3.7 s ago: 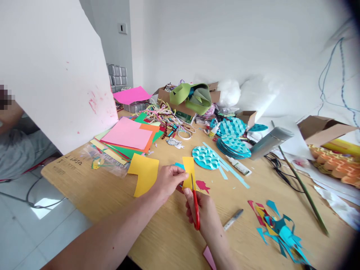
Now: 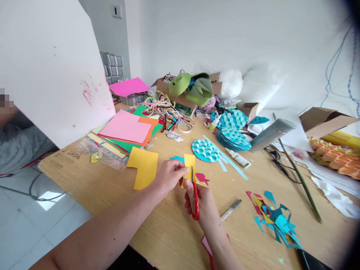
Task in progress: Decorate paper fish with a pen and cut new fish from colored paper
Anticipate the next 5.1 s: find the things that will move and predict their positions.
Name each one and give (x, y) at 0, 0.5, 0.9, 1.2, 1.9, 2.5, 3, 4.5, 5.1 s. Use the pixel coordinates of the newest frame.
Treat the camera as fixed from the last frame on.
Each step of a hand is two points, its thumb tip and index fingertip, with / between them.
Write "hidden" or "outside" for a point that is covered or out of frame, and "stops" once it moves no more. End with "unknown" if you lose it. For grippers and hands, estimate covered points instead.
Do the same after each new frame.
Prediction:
small yellow paper piece: (190, 169) (188, 170) (189, 171) (189, 172) (190, 173) (189, 174) (190, 175) (188, 179) (189, 180)

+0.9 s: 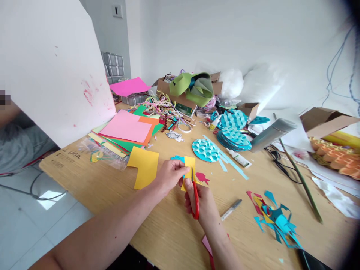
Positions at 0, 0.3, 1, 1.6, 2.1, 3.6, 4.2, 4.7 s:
small yellow paper piece: (190, 171) (189, 171) (191, 172) (190, 173) (190, 174) (189, 179) stops
left hand: (192, 168)/(185, 172) (191, 169)/(186, 173) (192, 170)/(187, 174) (192, 169)/(185, 173) (192, 170)/(185, 174) (195, 172)/(186, 177) (194, 173)/(188, 177) (195, 172)/(193, 173)
right hand: (182, 178)/(185, 199) (182, 178)/(184, 198) (185, 176)/(183, 196) (181, 178)/(181, 197) (183, 177)/(181, 196) (184, 177)/(184, 195) (187, 176)/(185, 196) (206, 173)/(193, 198)

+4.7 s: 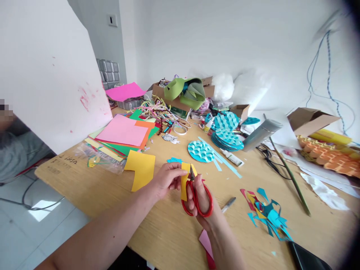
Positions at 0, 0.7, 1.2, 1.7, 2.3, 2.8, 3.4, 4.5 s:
red-handled scissors: (196, 192) (244, 208) (226, 187) (199, 189) (208, 186) (202, 187) (212, 188) (206, 187)
small yellow paper piece: (185, 178) (181, 177) (183, 176) (184, 176) (186, 170) (187, 167) (177, 157) (187, 166)
left hand: (189, 172)/(187, 174) (183, 169)/(182, 169) (187, 169)/(182, 171) (191, 171)/(186, 173) (182, 158)/(176, 166) (188, 169)/(183, 170) (180, 159)/(176, 160) (190, 169)/(185, 171)
right hand: (199, 173)/(188, 198) (269, 186)/(246, 223) (220, 173)/(211, 185) (181, 182)/(188, 190) (193, 176)/(194, 184) (188, 175)/(189, 184) (209, 172)/(197, 184) (189, 180)/(191, 184)

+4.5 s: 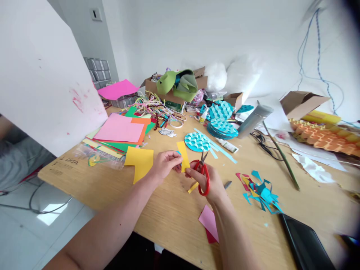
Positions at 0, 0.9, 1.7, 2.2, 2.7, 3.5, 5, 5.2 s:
red-handled scissors: (201, 173) (192, 181) stops
small yellow paper piece: (183, 156) (177, 150) (176, 151) (177, 151) (176, 151) (177, 152) (178, 153) (179, 154)
left hand: (186, 158)/(182, 160) (179, 154)/(177, 155) (181, 153)/(178, 155) (181, 152)/(178, 155) (181, 152)/(178, 155) (182, 154)/(178, 157) (182, 156)/(179, 158) (184, 157)/(180, 159)
right hand: (185, 168)/(188, 172) (178, 170)/(184, 187) (175, 172)/(183, 187) stops

